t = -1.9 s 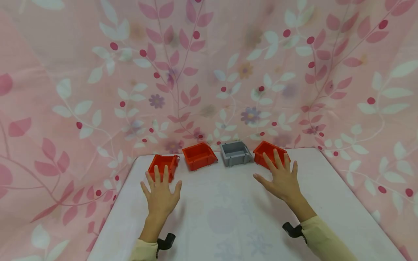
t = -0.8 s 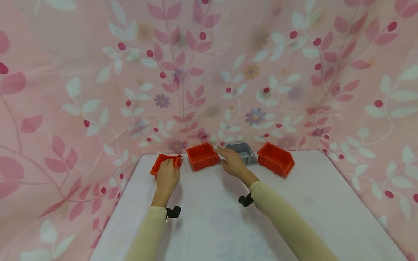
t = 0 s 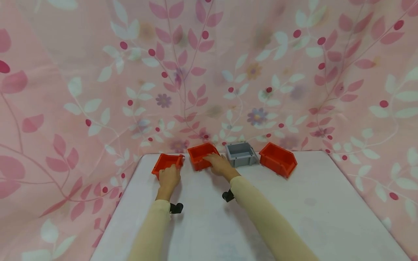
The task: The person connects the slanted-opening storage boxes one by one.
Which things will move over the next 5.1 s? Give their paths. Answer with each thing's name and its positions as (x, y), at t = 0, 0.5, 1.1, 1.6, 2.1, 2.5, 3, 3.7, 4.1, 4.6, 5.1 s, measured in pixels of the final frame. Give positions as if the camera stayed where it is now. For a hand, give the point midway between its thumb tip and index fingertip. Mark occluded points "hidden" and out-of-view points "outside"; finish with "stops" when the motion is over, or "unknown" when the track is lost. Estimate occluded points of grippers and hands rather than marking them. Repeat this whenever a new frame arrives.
red storage box: (168, 165) (168, 167) (164, 172) (175, 183) (188, 188) (195, 193) (206, 205) (212, 221) stops
left hand: (175, 173) (174, 177) (164, 184) (169, 191) (177, 200) (181, 206) (189, 215) (194, 220) (193, 203) stops
right hand: (205, 164) (209, 161) (214, 156) (220, 155) (224, 155) (227, 155) (227, 156) (222, 158) (215, 158) (208, 162) (212, 158)

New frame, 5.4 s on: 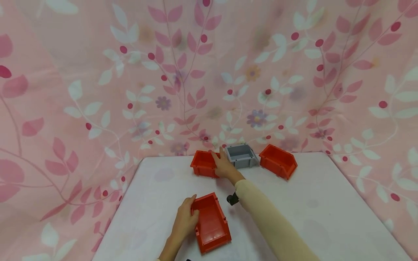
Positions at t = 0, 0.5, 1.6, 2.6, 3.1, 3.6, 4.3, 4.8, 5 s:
red storage box: (206, 165) (207, 173) (236, 182) (244, 210) (246, 215) (246, 215) (245, 219) (243, 221) (243, 221)
right hand: (213, 161) (214, 165) (245, 178) (254, 206) (251, 201) (215, 193) (213, 201) (218, 197) (227, 183)

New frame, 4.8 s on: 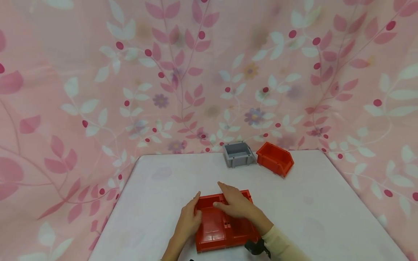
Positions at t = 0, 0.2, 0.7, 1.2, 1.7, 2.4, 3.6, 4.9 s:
gray storage box: (239, 154) (239, 154) (239, 154) (236, 154) (238, 162) (239, 168) (247, 162) (258, 177)
left hand: (199, 201) (198, 201) (198, 201) (198, 202) (198, 201) (198, 201) (197, 202) (190, 202)
right hand: (215, 194) (225, 181) (233, 156) (238, 151) (235, 155) (247, 161) (258, 159) (270, 173)

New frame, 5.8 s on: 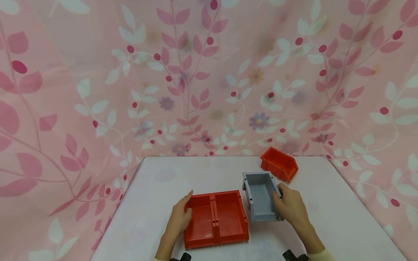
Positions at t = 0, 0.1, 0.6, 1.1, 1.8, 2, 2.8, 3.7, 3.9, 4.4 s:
gray storage box: (263, 196) (262, 198) (261, 205) (261, 206) (261, 207) (260, 208) (260, 208) (264, 207) stops
right hand: (274, 193) (274, 195) (273, 200) (273, 201) (273, 203) (273, 203) (269, 199) (229, 192) stops

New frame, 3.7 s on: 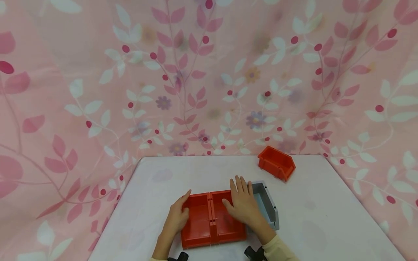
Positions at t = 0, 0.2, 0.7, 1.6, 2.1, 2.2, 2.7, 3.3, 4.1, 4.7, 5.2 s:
right hand: (226, 191) (226, 192) (225, 193) (226, 198) (226, 198) (226, 198) (226, 198) (239, 179) (268, 153) (271, 153) (275, 155)

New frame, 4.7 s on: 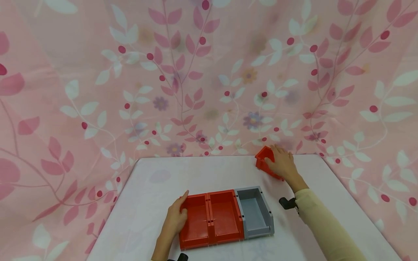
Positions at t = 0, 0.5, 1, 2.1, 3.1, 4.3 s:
red storage box: (272, 162) (272, 163) (272, 163) (272, 155) (272, 140) (271, 138)
right hand: (268, 153) (272, 155) (274, 159) (284, 159) (285, 143) (284, 140)

